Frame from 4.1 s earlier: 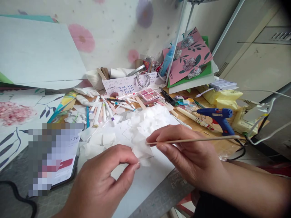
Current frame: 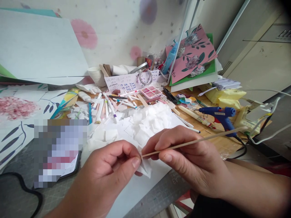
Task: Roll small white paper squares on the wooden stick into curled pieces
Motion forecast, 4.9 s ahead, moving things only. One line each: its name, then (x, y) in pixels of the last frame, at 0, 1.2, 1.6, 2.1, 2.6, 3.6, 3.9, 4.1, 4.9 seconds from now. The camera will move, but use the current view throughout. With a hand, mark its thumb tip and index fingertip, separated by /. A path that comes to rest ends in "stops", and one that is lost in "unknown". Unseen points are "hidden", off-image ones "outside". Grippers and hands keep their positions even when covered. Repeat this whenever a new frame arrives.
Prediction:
wooden craft stick: (193, 142) (193, 143) (193, 143) (196, 143) (199, 152) (184, 125) (184, 124) (185, 123) (187, 109)
layered white paper square: (144, 166) (145, 165) (145, 165) (146, 166) (144, 167) (142, 159) (141, 155) (141, 156) (141, 153)
thin white paper square: hidden hidden hidden hidden hidden (144, 143) (146, 142) (146, 143) (157, 131)
left hand: (139, 157)/(138, 166) (141, 157)/(139, 167) (141, 157)/(140, 168) (140, 157)/(137, 168) (142, 159)/(137, 168) (136, 152)/(133, 163) (134, 150)/(132, 161) (135, 152)/(132, 163) (135, 153)/(131, 161)
right hand: (157, 158)/(158, 157) (158, 157)/(157, 158) (158, 160)/(157, 159) (159, 160)/(159, 161) (157, 166)/(158, 168) (165, 137)/(164, 140) (166, 132)/(165, 136) (166, 131)/(164, 135) (172, 110)/(174, 117)

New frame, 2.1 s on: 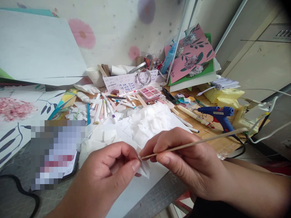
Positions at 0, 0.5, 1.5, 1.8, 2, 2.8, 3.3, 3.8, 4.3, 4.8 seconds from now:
wooden craft stick: (194, 144) (197, 152) (182, 126) (183, 124) (183, 123) (186, 109) (185, 102) (173, 129) (172, 130) (175, 130)
layered white paper square: (144, 167) (143, 168) (141, 160) (140, 156) (140, 156) (139, 153) (140, 154) (141, 159) (142, 161) (144, 162)
thin white paper square: hidden hidden (142, 143) (144, 143) (145, 144) (156, 131) (161, 122) hidden hidden hidden
left hand: (139, 157)/(136, 168) (140, 160)/(136, 169) (134, 153)/(131, 164) (132, 150)/(130, 162) (133, 153)/(130, 164) (133, 154)/(129, 162) (133, 153)/(130, 162) (134, 154)/(132, 163) (139, 155)/(137, 148) (139, 154)/(138, 155)
right hand: (157, 160)/(156, 162) (155, 167)/(155, 169) (163, 137)/(162, 141) (164, 133)/(163, 137) (164, 131)/(162, 135) (170, 110)/(172, 117) (169, 109)/(169, 111) (153, 141)/(155, 147) (157, 137)/(160, 142) (159, 141)/(160, 147)

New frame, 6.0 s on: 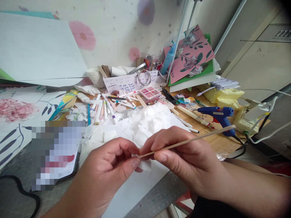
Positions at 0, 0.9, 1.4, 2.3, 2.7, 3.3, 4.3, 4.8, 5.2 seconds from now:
wooden craft stick: (186, 142) (194, 146) (188, 126) (184, 146) (185, 118) (191, 102) (190, 106) (185, 129) (192, 132)
layered white paper square: (144, 163) (142, 158) (139, 152) (141, 156) (141, 155) (141, 153) (143, 161) (136, 161) (130, 155)
thin white paper square: hidden hidden hidden hidden (148, 138) (159, 123) (154, 127) hidden hidden
left hand: (140, 156)/(140, 159) (137, 154)/(137, 164) (131, 150)/(131, 161) (133, 151)/(133, 164) (136, 151)/(134, 164) (134, 151)/(133, 164) (143, 160)/(139, 143) (142, 160)/(139, 165) (136, 151)/(135, 156)
right hand: (153, 157)/(153, 157) (156, 161)/(160, 167) (165, 137)/(165, 141) (152, 158)/(151, 160) (164, 126)/(163, 129) (171, 109)/(172, 112) (168, 115)/(168, 116) (165, 143)/(161, 145) (168, 147)/(158, 142)

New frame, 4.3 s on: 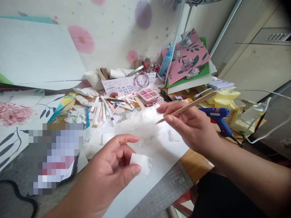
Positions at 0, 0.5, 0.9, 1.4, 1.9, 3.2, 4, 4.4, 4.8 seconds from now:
wooden craft stick: (186, 108) (179, 131) (185, 134) (180, 137) (187, 144) (191, 145) (196, 150) (197, 151) (194, 150)
layered white paper square: (140, 163) (134, 163) (127, 158) (126, 157) (126, 156) (131, 168) (132, 165) stops
left hand: (140, 162)/(136, 145) (139, 162)/(136, 167) (134, 153)/(132, 158) (136, 156)/(132, 155) (137, 162)/(135, 168) (138, 161)/(138, 169) (138, 161)/(140, 170) (140, 163)/(139, 174) (139, 161)/(134, 169)
right hand: (164, 117)/(165, 118) (160, 145)/(156, 147) (163, 149)/(153, 144) (157, 153)/(148, 150) (152, 165)/(151, 164) (157, 165)/(157, 166) (155, 170)/(155, 174) (155, 170)/(155, 174) (155, 170)/(157, 177)

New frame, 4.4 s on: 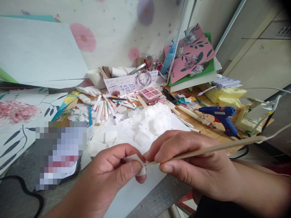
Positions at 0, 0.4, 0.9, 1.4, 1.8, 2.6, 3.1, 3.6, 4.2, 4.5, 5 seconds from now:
wooden craft stick: (205, 150) (201, 149) (200, 145) (192, 144) (187, 144) (190, 118) (185, 110) (198, 140) (196, 146) (206, 151) (210, 149)
layered white paper square: (137, 164) (137, 163) (141, 157) (143, 156) (141, 156) (134, 145) (134, 151) (140, 156) (138, 163) (139, 168) (137, 166)
thin white paper square: hidden hidden hidden hidden hidden (152, 144) (160, 125) hidden hidden hidden hidden
left hand: (143, 161)/(142, 172) (143, 159)/(137, 167) (137, 152)/(131, 163) (148, 165)/(144, 159) (143, 156)/(140, 161) (131, 140)/(130, 145) (132, 147)/(128, 150) (129, 156)/(131, 160) (143, 160)/(141, 172) (142, 160)/(141, 165) (141, 155)/(143, 164)
right hand: (160, 169)/(160, 173) (160, 169)/(163, 176) (158, 163)/(157, 166) (155, 157)/(152, 161) (152, 159)/(149, 162) (169, 133)/(168, 134) (167, 116)/(167, 116) (157, 160)/(156, 160) (161, 163)/(160, 164) (161, 171)/(160, 173) (163, 170)/(161, 170)

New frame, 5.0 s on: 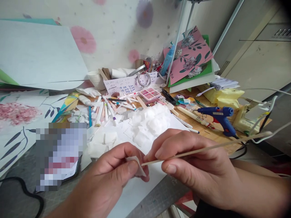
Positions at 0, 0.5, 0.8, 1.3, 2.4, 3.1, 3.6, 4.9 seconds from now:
wooden craft stick: (206, 149) (213, 157) (214, 159) (215, 159) (212, 160) (215, 175) (218, 185) (206, 129)
layered white paper square: (136, 166) (134, 167) (134, 168) (135, 169) (139, 168) (141, 163) (142, 160) (138, 155)
left hand: (140, 155)/(142, 164) (145, 157)/(140, 169) (143, 158)/(140, 170) (143, 159)/(140, 172) (147, 164)/(139, 167) (142, 168)/(139, 169) (138, 160)/(140, 168) (131, 152)/(133, 163)
right hand: (161, 170)/(159, 169) (159, 172)/(154, 179) (160, 174)/(155, 180) (161, 175)/(156, 182) (158, 172)/(153, 174) (156, 174)/(147, 180) (158, 179)/(149, 182) (168, 142)/(167, 142)

